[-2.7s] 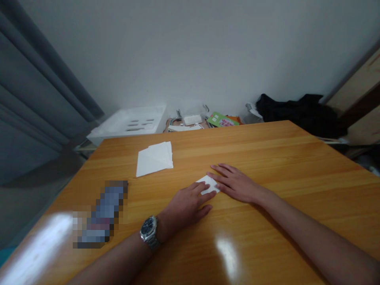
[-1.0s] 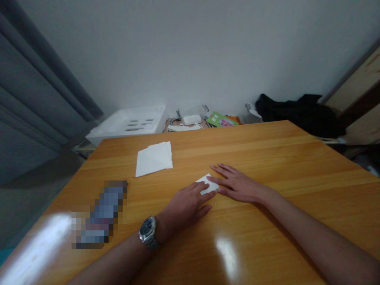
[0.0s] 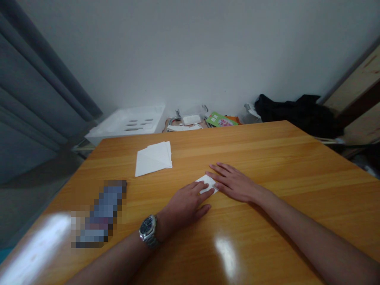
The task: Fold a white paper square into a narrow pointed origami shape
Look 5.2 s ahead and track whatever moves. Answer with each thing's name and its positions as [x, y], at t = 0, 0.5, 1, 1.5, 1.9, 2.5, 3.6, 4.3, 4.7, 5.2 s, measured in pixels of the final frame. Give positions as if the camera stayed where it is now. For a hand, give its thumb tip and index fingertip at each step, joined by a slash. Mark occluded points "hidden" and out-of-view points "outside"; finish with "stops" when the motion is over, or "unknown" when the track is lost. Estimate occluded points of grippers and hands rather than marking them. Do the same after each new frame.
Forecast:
left hand: [209, 207]/[215, 190] [207, 199]/[213, 190] [205, 198]/[211, 190] [204, 195]/[208, 188] [203, 190]/[207, 187] [200, 186]/[205, 175] [204, 195]/[207, 180] [201, 190]/[202, 179] [201, 189]/[203, 182] [203, 192]/[205, 184]
right hand: [216, 186]/[207, 174] [216, 189]/[207, 175] [216, 195]/[207, 183] [214, 191]/[207, 183] [214, 185]/[212, 185] [215, 179]/[211, 178] [215, 186]/[210, 184] [214, 192]/[206, 188] [215, 187]/[208, 185] [214, 185]/[211, 186]

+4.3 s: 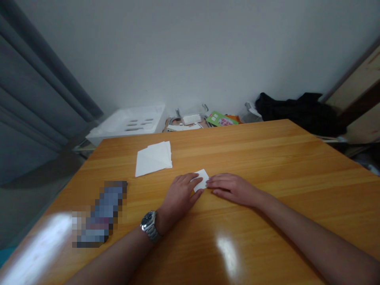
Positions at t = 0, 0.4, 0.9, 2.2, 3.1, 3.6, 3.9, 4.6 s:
small folded white paper: [201, 180] [203, 180] [203, 183] [210, 185] stops
left hand: [202, 190]/[203, 179] [201, 189]/[203, 182] [204, 192]/[205, 184] [210, 205]/[215, 193] stops
right hand: [214, 192]/[206, 188] [215, 187]/[208, 185] [214, 185]/[211, 186] [217, 180]/[215, 178] [216, 178]/[218, 179] stops

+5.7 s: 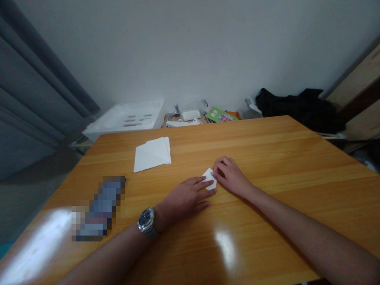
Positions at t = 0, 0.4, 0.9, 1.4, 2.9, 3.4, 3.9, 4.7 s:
left hand: [210, 204]/[217, 193] [210, 210]/[217, 198] [212, 214]/[217, 191] stops
right hand: [213, 172]/[215, 173] [213, 172]/[215, 173] [214, 178]/[216, 174] [216, 179]/[217, 174] [215, 175]/[214, 165] [215, 176]/[216, 174] stops

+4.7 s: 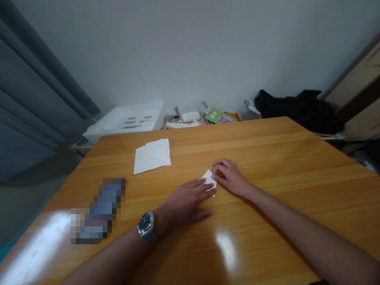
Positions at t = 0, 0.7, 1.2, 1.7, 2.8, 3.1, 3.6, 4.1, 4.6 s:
left hand: [211, 215]/[217, 192] [211, 220]/[217, 200] [210, 220]/[218, 199] [210, 220]/[217, 195] [202, 193]/[204, 179] [202, 191]/[204, 180] [205, 194]/[204, 181] [202, 188]/[202, 184] [203, 187]/[202, 185]
right hand: [213, 175]/[215, 175] [216, 178]/[215, 173] [217, 175]/[215, 173] [218, 172]/[216, 173] [214, 181]/[210, 180] [213, 187]/[209, 181] [212, 186]/[207, 183] stops

